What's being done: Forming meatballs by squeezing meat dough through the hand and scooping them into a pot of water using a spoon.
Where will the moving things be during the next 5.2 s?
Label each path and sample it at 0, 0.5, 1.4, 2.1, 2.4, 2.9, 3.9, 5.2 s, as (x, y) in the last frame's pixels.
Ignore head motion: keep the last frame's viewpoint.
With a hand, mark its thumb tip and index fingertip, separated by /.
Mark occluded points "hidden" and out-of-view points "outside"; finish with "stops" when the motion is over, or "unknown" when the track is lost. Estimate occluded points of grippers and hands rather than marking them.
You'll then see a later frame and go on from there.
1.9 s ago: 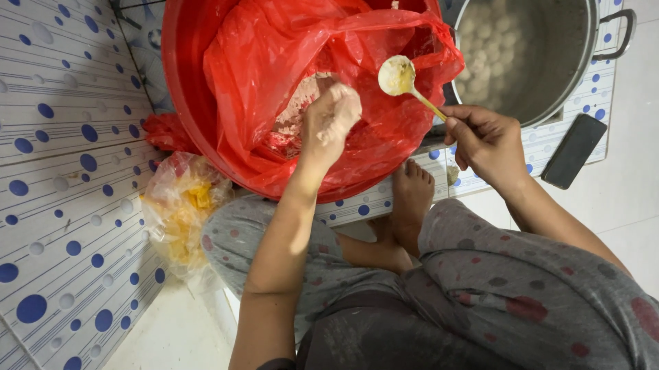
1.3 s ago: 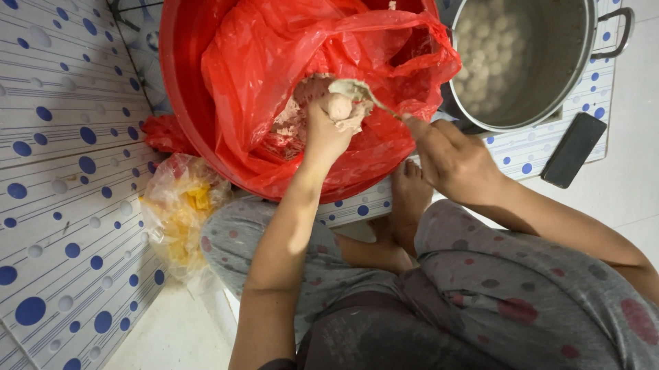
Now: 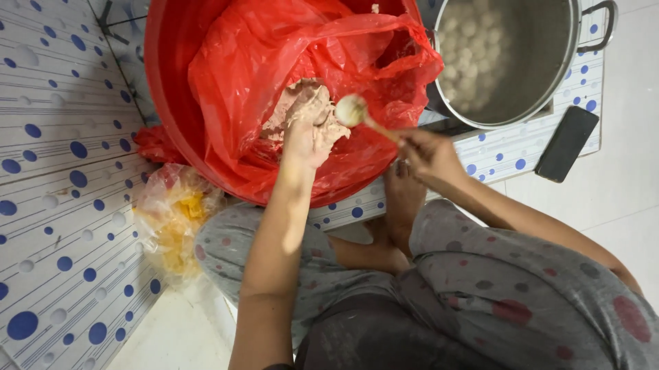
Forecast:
gold metal spoon: (367, 120) (348, 128) (359, 108) (423, 72) (425, 70) (422, 73) (356, 106) (492, 57)
round pale meatball: hidden hidden hidden hidden (327, 121) (320, 114) (334, 106) hidden
left hand: (334, 90)/(326, 90) (315, 82)/(305, 84) (323, 92)/(321, 90) (359, 113)/(344, 109) (358, 118)/(345, 124) (344, 111)/(333, 117) (348, 113)/(346, 112) (281, 107)/(277, 92)
right hand: (401, 143)/(393, 134) (380, 151)/(367, 139) (412, 141)/(392, 127) (455, 107)/(449, 96) (459, 106)/(453, 95) (455, 108)/(449, 95) (394, 134)/(382, 126) (521, 88)/(513, 76)

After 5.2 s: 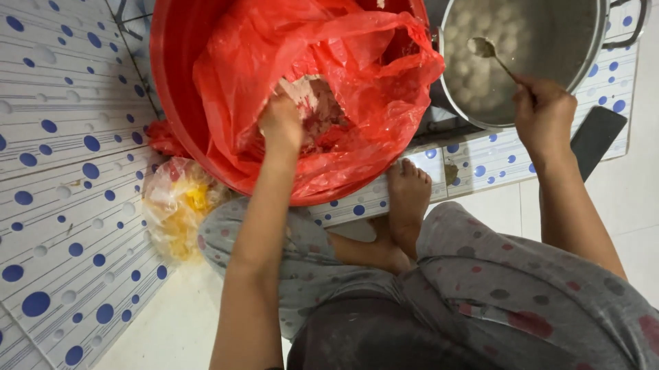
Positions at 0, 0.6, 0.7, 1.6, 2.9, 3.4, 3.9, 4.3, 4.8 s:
gold metal spoon: (494, 57) (495, 63) (498, 60) (493, 70) (478, 74) (482, 67) (473, 76) (523, 33) (417, 96)
pale pink meat dough: (309, 107) (306, 110) (307, 107) (300, 90) (290, 78) (285, 100) (301, 100) (304, 101) (293, 102)
left hand: (280, 105)/(277, 89) (290, 74)/(295, 81) (292, 92)/(297, 86) (281, 26)/(289, 63) (313, 110)/(306, 86) (282, 99)/(275, 100) (320, 90)/(311, 82) (297, 80)/(308, 83) (299, 81)/(291, 100)
right hand: (524, 91)/(516, 77) (524, 95)/(517, 83) (528, 92)/(520, 83) (522, 99)/(514, 88) (508, 103)/(503, 95) (520, 100)/(515, 90) (513, 109)/(506, 98) (550, 85)/(545, 71) (458, 126)/(451, 115)

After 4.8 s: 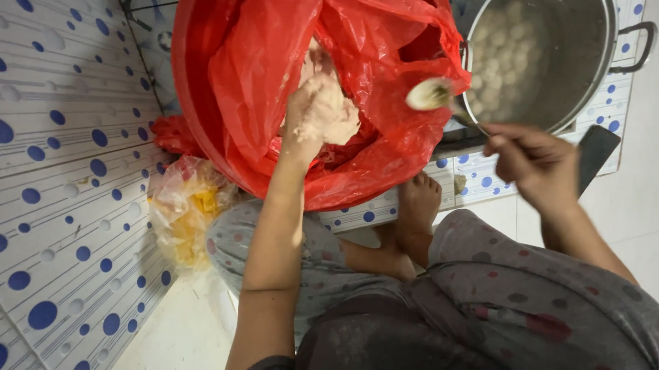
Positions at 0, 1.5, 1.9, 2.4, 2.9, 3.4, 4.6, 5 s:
gold metal spoon: (453, 107) (410, 109) (422, 94) (369, 96) (385, 123) (514, 63) (533, 53) (530, 59)
pale pink meat dough: (329, 105) (325, 98) (321, 103) (325, 106) (312, 88) (320, 85) (322, 98) (337, 109)
round pale meatball: hidden hidden hidden (328, 107) (366, 117) hidden hidden hidden
left hand: (337, 85)/(327, 103) (369, 110)/(355, 82) (342, 97)/(342, 116) (368, 109)/(363, 99) (340, 115)/(341, 113) (322, 110)/(322, 105) (331, 93)/(317, 71) (356, 96)/(336, 101)
right hand: (494, 138)/(487, 126) (452, 138)/(444, 123) (468, 129)/(458, 113) (435, 139)/(417, 122) (436, 146)/(425, 137) (534, 95)/(529, 81) (559, 91)/(555, 83) (558, 98)/(552, 87)

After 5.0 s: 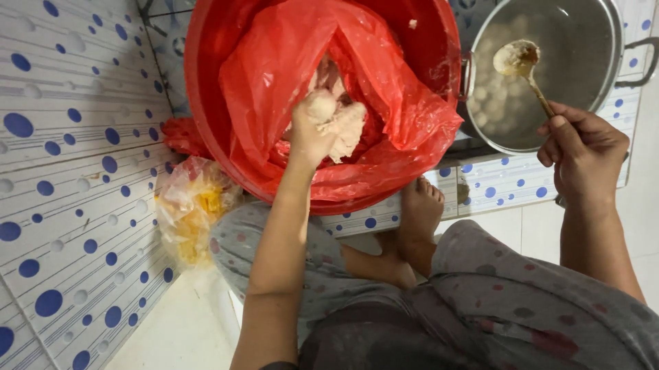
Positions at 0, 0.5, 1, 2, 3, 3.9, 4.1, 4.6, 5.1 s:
gold metal spoon: (528, 76) (520, 76) (521, 77) (483, 87) (405, 126) (565, 64) (553, 64) (421, 125) (402, 142)
pale pink meat dough: (338, 120) (334, 121) (330, 114) (329, 110) (321, 104) (319, 96) (329, 106) (318, 122) (332, 117)
round pale meatball: (320, 106) (324, 114) (330, 113) hidden (384, 114) hidden hidden hidden hidden
left hand: (357, 108)/(337, 112) (359, 123)/(349, 122) (359, 123)/(349, 106) (355, 111)/(353, 114) (348, 122)/(344, 119) (330, 132)/(330, 136) (349, 131)/(338, 93) (327, 118)/(313, 106) (341, 102)/(342, 97)
right hand: (555, 115)/(550, 104) (546, 116)/(543, 104) (547, 116)/(542, 105) (519, 126)/(514, 116) (454, 152)/(442, 142) (576, 100)/(572, 91) (569, 102)/(565, 93) (456, 148)/(445, 145) (442, 165)/(432, 156)

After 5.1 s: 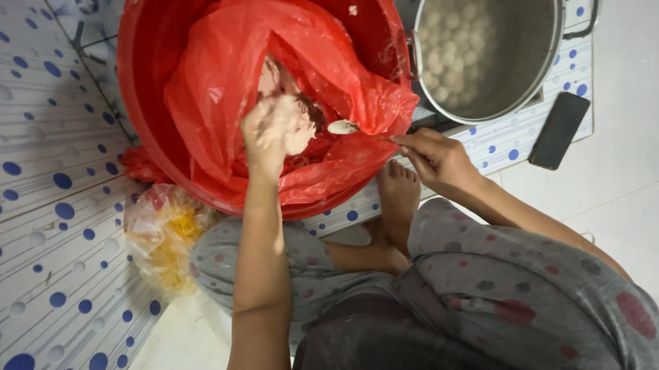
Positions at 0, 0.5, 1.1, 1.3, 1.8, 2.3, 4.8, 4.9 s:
gold metal spoon: (360, 131) (371, 118) (368, 107) (357, 102) (314, 109) (416, 68) (364, 84) (352, 81)
pale pink meat dough: (284, 118) (282, 123) (276, 117) (275, 118) (273, 116) (281, 97) (285, 136) (281, 137)
round pale meatball: hidden (276, 116) (287, 119) (289, 116) (294, 111) (395, 54) hidden hidden
left hand: (290, 101)/(291, 96) (310, 118)/(294, 117) (328, 130)/(304, 112) (320, 115)/(302, 98) (324, 119)/(311, 120) (304, 118)/(297, 110) (275, 122)/(274, 118) (315, 110)/(301, 99)
right hand: (404, 147)/(392, 140) (414, 140)/(402, 129) (416, 133)/(404, 119) (406, 131)/(395, 116) (369, 146)/(358, 135) (457, 99)/(450, 91) (422, 127)/(411, 106) (407, 123)/(396, 105)

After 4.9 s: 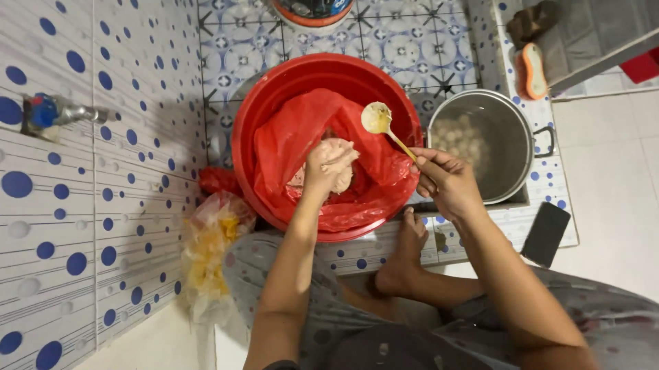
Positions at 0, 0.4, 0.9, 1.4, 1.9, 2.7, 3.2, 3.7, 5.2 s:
gold metal spoon: (388, 132) (392, 121) (378, 136) (365, 146) (363, 164) (465, 114) (363, 178) (398, 162) (383, 150)
round pale meatball: hidden (336, 151) (335, 159) (343, 156) (349, 159) hidden hidden hidden hidden
left hand: (359, 153)/(351, 145) (367, 158)/(350, 157) (354, 158)/(347, 160) (364, 161)/(353, 154) (354, 170)/(349, 167) (351, 158)/(340, 164) (352, 150)/(342, 140) (332, 140)/(327, 145) (344, 157)/(339, 160)
right hand: (419, 161)/(413, 151) (421, 151)/(415, 142) (410, 163)/(403, 153) (398, 178)/(388, 167) (389, 186)/(382, 180) (474, 153)/(469, 148) (392, 190)/(386, 186) (421, 178)/(413, 174) (414, 166)/(407, 161)

